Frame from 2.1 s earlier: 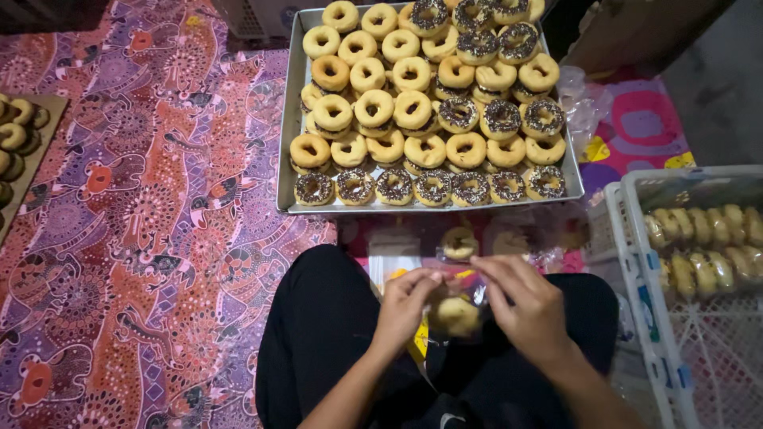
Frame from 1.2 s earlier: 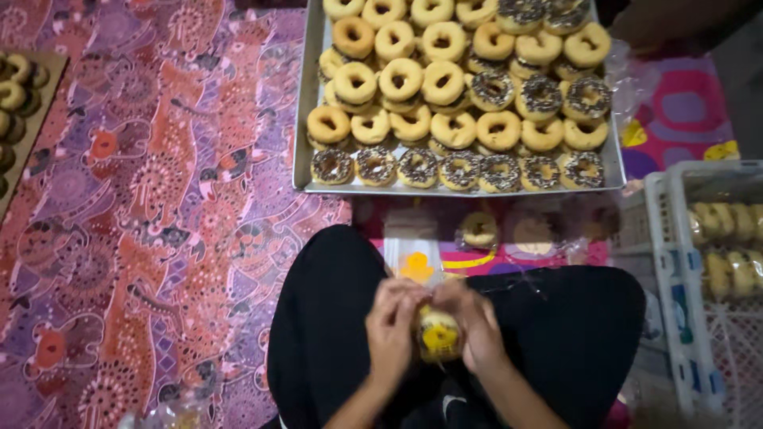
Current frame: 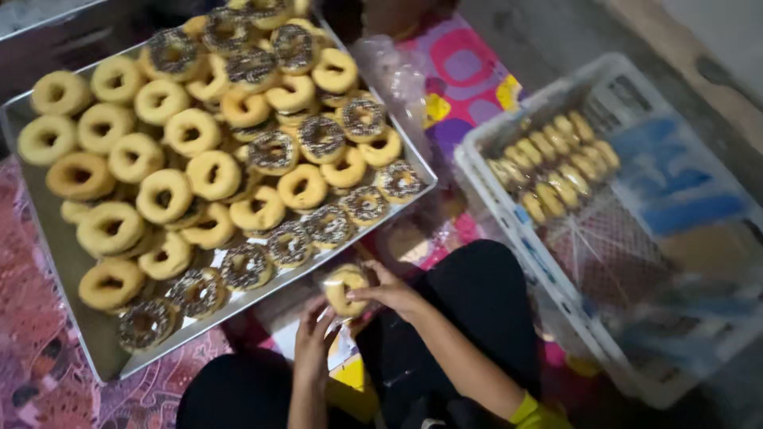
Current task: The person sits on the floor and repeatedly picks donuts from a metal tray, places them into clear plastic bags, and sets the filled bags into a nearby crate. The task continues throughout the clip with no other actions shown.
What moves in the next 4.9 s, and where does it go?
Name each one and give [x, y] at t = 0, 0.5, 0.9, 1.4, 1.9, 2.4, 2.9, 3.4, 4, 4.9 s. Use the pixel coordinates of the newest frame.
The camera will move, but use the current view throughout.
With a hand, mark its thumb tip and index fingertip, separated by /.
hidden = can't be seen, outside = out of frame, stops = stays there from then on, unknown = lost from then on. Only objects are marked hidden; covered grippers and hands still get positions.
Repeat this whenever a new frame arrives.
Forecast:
bagged donut: [346, 290] [575, 248] hidden hidden hidden hidden hidden hidden hidden hidden
bagged donut: [456, 275] [564, 264] hidden hidden hidden hidden hidden hidden hidden hidden
chocolate sprinkle donut: [361, 118] [361, 118] [361, 118] [361, 118] [361, 118] [354, 327] [317, 333] [361, 396] [324, 408] [281, 422]
clear plastic bag with yellow label: hidden hidden hidden hidden [237, 391] [273, 322] [306, 332] [353, 393] [320, 407] [281, 422]
left hand: [329, 317]/[325, 303] [251, 365]/[252, 342] [275, 371]/[241, 351] [300, 370]/[271, 337] [183, 382]/[211, 358] [218, 344]/[250, 313] [275, 372]/[283, 351] outside/[301, 400] outside outside
right hand: [354, 297]/[359, 272] [562, 269]/[591, 217] [428, 253]/[415, 249] [276, 352]/[280, 342] [313, 222]/[325, 173] [339, 367]/[352, 284] [311, 400]/[324, 331] [318, 395]/[311, 385] outside/[333, 397] [293, 418]/[291, 400]

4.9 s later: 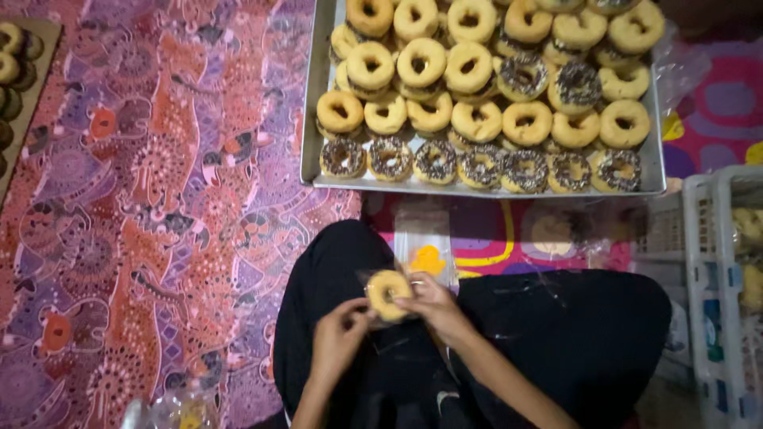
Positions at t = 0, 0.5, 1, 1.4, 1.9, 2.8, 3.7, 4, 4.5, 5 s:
chocolate sprinkle donut: [389, 294] [496, 223] [496, 223] [496, 223] [496, 223] [496, 223] [496, 223] [496, 223] hidden hidden
chocolate sprinkle donut: [577, 86] [577, 86] [577, 86] [577, 86] [485, 248] [487, 360] [376, 277] [381, 284] [495, 231] [495, 231]
clear plastic bag with yellow label: [389, 294] [496, 223] [496, 223] [496, 223] [496, 223] [496, 223] [496, 223] [496, 223] hidden hidden
clear plastic bag with yellow label: hidden hidden [411, 251] [357, 244] [470, 238] [487, 357] [375, 278] [381, 285] [495, 231] [495, 231]
left hand: [371, 313]/[366, 299] [415, 251]/[412, 217] [386, 230]/[382, 220] [343, 229]/[362, 220] [428, 225]/[453, 208] [469, 327]/[482, 326] [355, 305]/[357, 304] [371, 308]/[365, 297] [413, 254]/[410, 225] [407, 234]/[389, 216]
right hand: [409, 298]/[413, 285] [424, 238]/[428, 234] [423, 269]/[419, 244] [556, 126]/[640, 68] [507, 293]/[598, 235] [506, 350]/[505, 337] [415, 289]/[412, 287] [404, 292]/[410, 285] [443, 237]/[447, 233] [426, 256]/[424, 237]

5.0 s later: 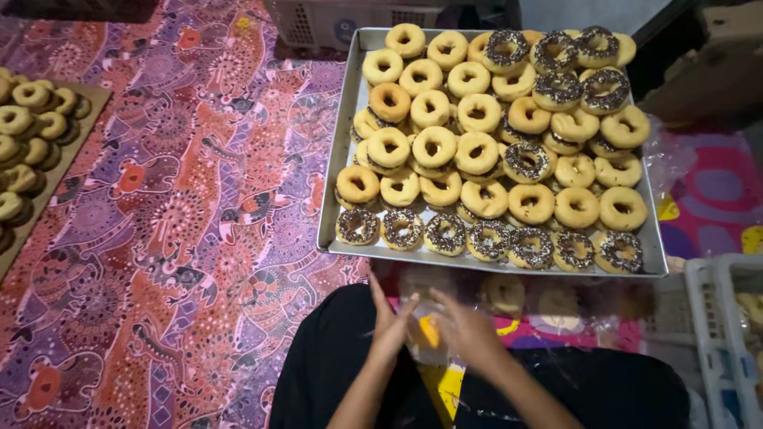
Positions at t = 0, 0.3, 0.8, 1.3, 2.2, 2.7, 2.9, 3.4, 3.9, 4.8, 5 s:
chocolate sprinkle donut: [504, 293] [504, 293] [504, 293] [504, 293] [504, 293] [504, 293] [504, 293] [586, 337] [719, 408] hidden hidden
chocolate sprinkle donut: [477, 153] [477, 153] [489, 295] [491, 359] [463, 397] [447, 421] [378, 331] [505, 305] [730, 387] hidden hidden
clear plastic bag with yellow label: [504, 293] [504, 293] [504, 293] [504, 293] [504, 293] [504, 293] [504, 293] [586, 337] [719, 408] hidden hidden
clear plastic bag with yellow label: [427, 327] [356, 297] [406, 280] [482, 331] [459, 385] [446, 418] [378, 332] [503, 306] [715, 385] hidden hidden
left hand: [414, 297]/[397, 277] [343, 288]/[361, 280] [385, 269]/[413, 260] [479, 326]/[486, 321] outside [410, 377]/[416, 370] [352, 360]/[354, 357] [481, 307]/[478, 300] [491, 349]/[492, 326] [429, 336]/[393, 310] [438, 339]/[397, 304]
right hand: [434, 320]/[432, 301] [453, 212]/[452, 189] [514, 287]/[487, 270] [517, 367]/[520, 319] outside/[562, 376] [474, 373]/[456, 376] [417, 345]/[411, 344] [511, 313]/[517, 317] outside/[753, 389] [463, 330]/[470, 315] [454, 328]/[460, 314]

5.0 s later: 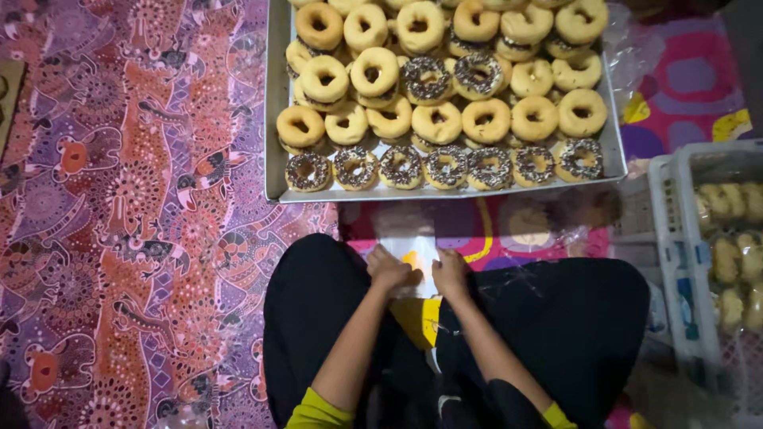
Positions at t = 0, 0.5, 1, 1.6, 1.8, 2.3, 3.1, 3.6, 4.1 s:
chocolate sprinkle donut: [477, 75] [477, 75] [477, 75] [476, 263] [451, 261] [445, 241] [468, 384] [435, 375] [363, 318]
clear plastic bag with yellow label: hidden hidden [340, 244] [416, 233] [432, 256] [442, 254] [485, 394] [434, 381] [362, 319]
left hand: [416, 274]/[374, 246] [403, 274]/[394, 242] [317, 228]/[342, 216] [388, 224]/[419, 211] [423, 247]/[430, 227] [441, 268]/[437, 246] [467, 395]/[470, 380] [414, 339]/[426, 343] [346, 335]/[342, 323]
right hand: [432, 261]/[437, 247] [400, 251]/[404, 244] [447, 158]/[478, 114] [469, 291]/[545, 246] [466, 303]/[537, 255] [469, 309]/[534, 274] [516, 326]/[523, 305] [443, 355]/[433, 339] [386, 319]/[388, 306]

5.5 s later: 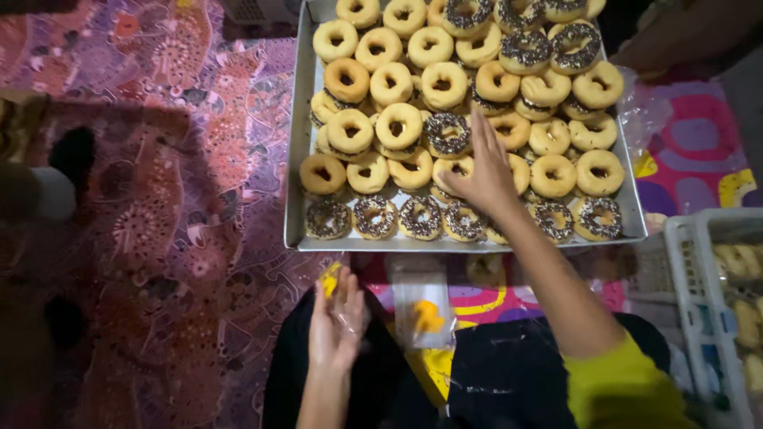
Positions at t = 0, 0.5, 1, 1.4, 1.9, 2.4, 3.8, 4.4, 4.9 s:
chocolate sprinkle donut: [447, 133] [450, 317] [433, 304] [504, 414] [453, 394] [409, 376] [490, 273] stops
chocolate sprinkle donut: [398, 126] [398, 126] [398, 126] [398, 126] [398, 126] [398, 126] [398, 126] [405, 136] [453, 344]
clear plastic bag with yellow label: [336, 296] [382, 282] [443, 318] [505, 410] [454, 394] [409, 379] [490, 273] stops
clear plastic bag with yellow label: hidden hidden hidden hidden hidden hidden [413, 305] [345, 294] [438, 308]
left hand: [316, 287]/[338, 273] [356, 269]/[386, 256] [447, 312]/[448, 299] [483, 359]/[495, 353] outside [369, 369]/[375, 367] [401, 281]/[380, 262] [320, 276]/[346, 262] [429, 301]/[445, 280]
right hand: [442, 181]/[472, 122] [452, 334]/[509, 274] [496, 362]/[537, 320] [528, 378]/[523, 357] outside [424, 353]/[419, 351] [410, 296]/[410, 284] [423, 163]/[417, 152] [486, 335]/[458, 311]

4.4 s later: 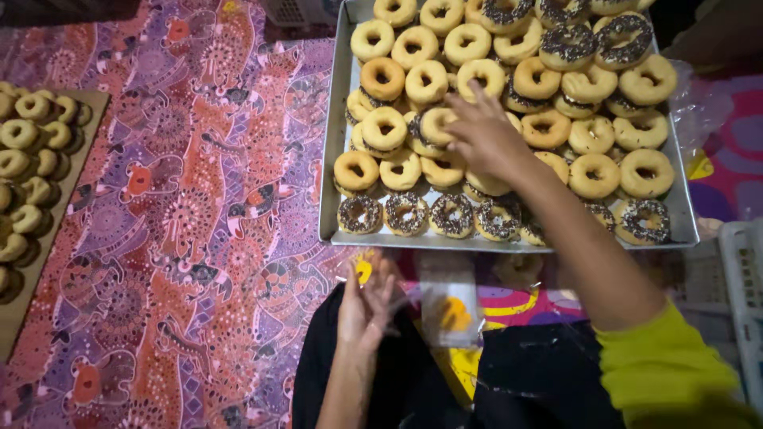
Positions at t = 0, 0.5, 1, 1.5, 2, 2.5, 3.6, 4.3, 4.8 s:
chocolate sprinkle donut: [519, 269] [519, 269] [519, 269] [519, 269] [519, 269] [519, 269] hidden outside hidden
chocolate sprinkle donut: [436, 127] [475, 333] [499, 340] outside outside outside [504, 286] outside hidden
clear plastic bag with yellow label: [519, 269] [519, 269] [519, 269] [519, 269] [519, 269] [519, 269] hidden outside hidden
clear plastic bag with yellow label: [370, 281] [463, 300] [503, 345] outside outside outside [511, 287] outside hidden
left hand: [347, 263]/[372, 251] [456, 290]/[472, 272] [483, 327]/[475, 307] outside outside [486, 396]/[512, 381] [493, 288]/[494, 279] [453, 316]/[457, 300] [433, 324]/[428, 310]
right hand: [453, 154]/[448, 144] [511, 329]/[482, 304] [531, 355]/[527, 340] [583, 388]/[592, 376] outside outside/[486, 419] [528, 289]/[526, 279] outside outside

